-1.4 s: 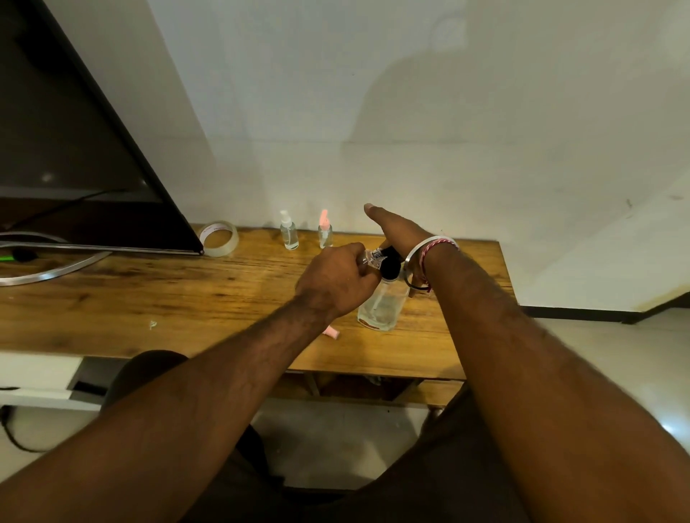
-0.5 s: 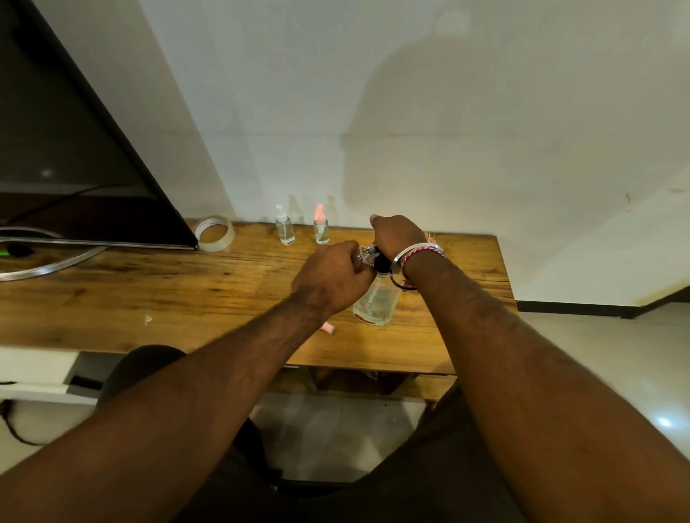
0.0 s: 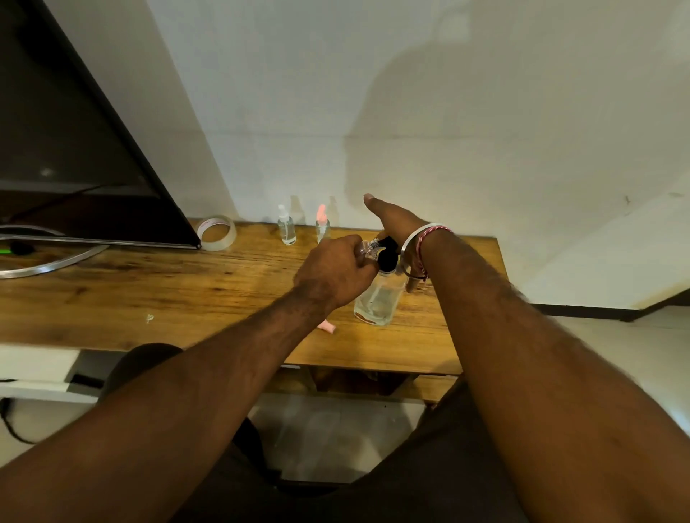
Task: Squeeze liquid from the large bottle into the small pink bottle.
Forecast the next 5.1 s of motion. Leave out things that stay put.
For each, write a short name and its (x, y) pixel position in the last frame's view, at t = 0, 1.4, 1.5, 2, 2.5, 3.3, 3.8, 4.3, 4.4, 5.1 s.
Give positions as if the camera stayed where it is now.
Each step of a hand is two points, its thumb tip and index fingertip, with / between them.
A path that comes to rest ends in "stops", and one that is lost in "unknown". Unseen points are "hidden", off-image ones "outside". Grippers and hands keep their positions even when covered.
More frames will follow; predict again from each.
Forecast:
right hand: (364, 194)/(369, 224) (368, 197)/(371, 226) (368, 199)/(371, 225) (385, 219)/(383, 222) (380, 217)/(377, 231) (367, 214)/(370, 238) (378, 216)/(375, 230) (368, 202)/(375, 228) (371, 204)/(373, 233) (370, 203)/(373, 236)

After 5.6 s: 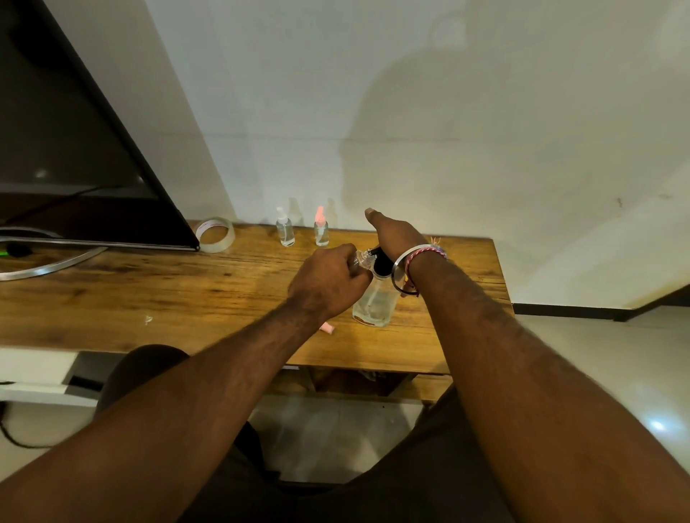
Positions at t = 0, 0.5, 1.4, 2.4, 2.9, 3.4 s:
right hand: (372, 208)/(372, 241) (388, 234)/(388, 231) (371, 210)/(371, 238) (365, 199)/(365, 231) (379, 221)/(376, 234) (368, 209)/(366, 244)

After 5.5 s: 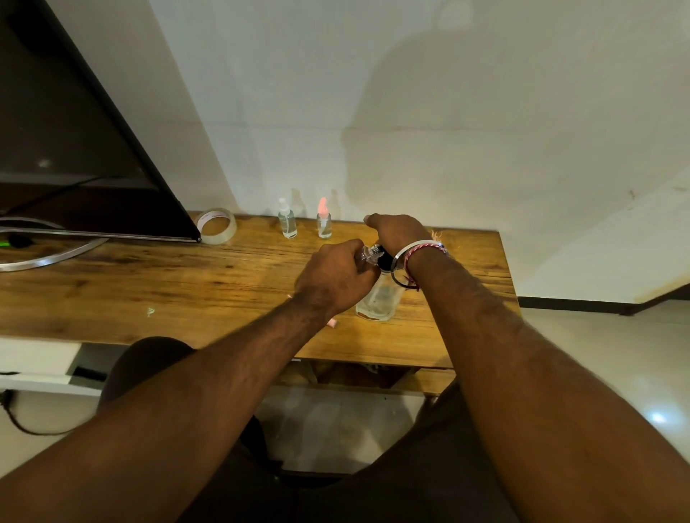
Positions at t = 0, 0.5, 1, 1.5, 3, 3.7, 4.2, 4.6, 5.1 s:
right hand: (387, 218)/(383, 218) (378, 210)/(372, 230) (370, 208)/(371, 233) (393, 216)/(385, 214) (377, 207)/(380, 240) (378, 191)/(377, 238) (379, 199)/(378, 244) (375, 189)/(371, 231) (369, 198)/(370, 237)

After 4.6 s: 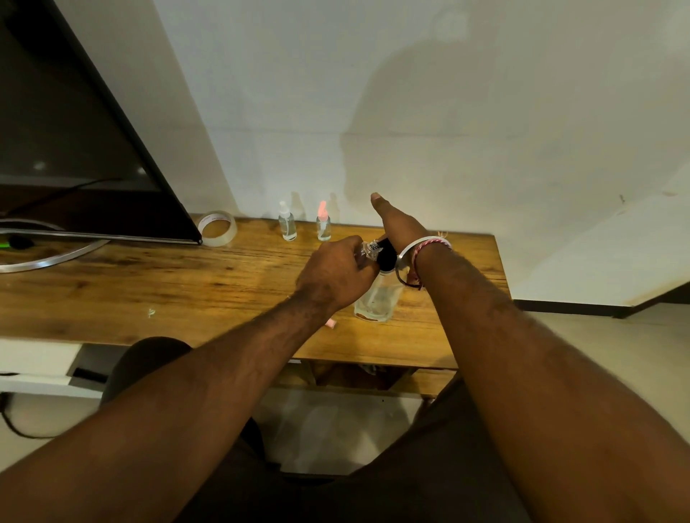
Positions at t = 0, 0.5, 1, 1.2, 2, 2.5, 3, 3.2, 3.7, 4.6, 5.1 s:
right hand: (375, 192)/(371, 233) (369, 201)/(370, 239) (387, 232)/(386, 232) (377, 196)/(366, 232) (387, 222)/(383, 221) (367, 202)/(369, 229) (375, 211)/(374, 233) (392, 217)/(388, 210) (372, 203)/(373, 226) (388, 224)/(384, 222) (374, 195)/(374, 218)

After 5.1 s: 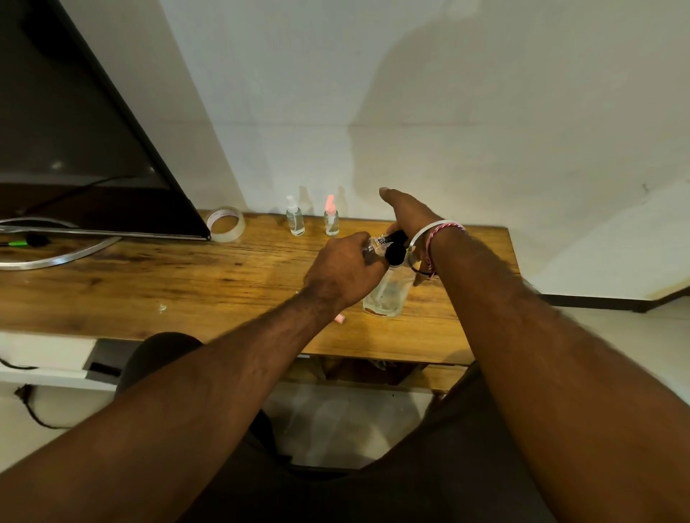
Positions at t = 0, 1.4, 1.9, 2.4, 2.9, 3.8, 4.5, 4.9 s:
right hand: (381, 188)/(382, 211) (375, 203)/(379, 223) (396, 216)/(391, 219) (387, 212)/(389, 225) (395, 226)/(394, 224) (373, 210)/(373, 226) (390, 213)/(389, 236) (378, 194)/(379, 220)

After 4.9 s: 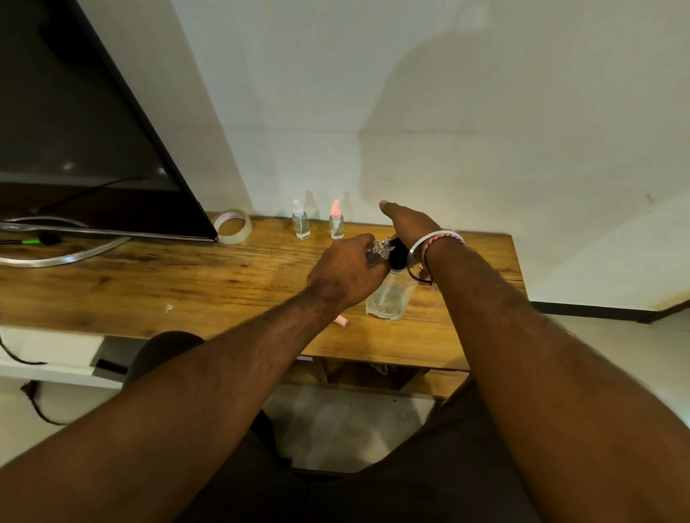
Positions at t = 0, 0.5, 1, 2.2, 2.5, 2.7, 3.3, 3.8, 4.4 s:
right hand: (383, 200)/(384, 225) (386, 205)/(386, 236) (380, 199)/(381, 233) (379, 204)/(380, 231) (376, 200)/(380, 230) (375, 203)/(378, 230) (388, 207)/(387, 235) (372, 202)/(378, 227) (399, 232)/(400, 231)

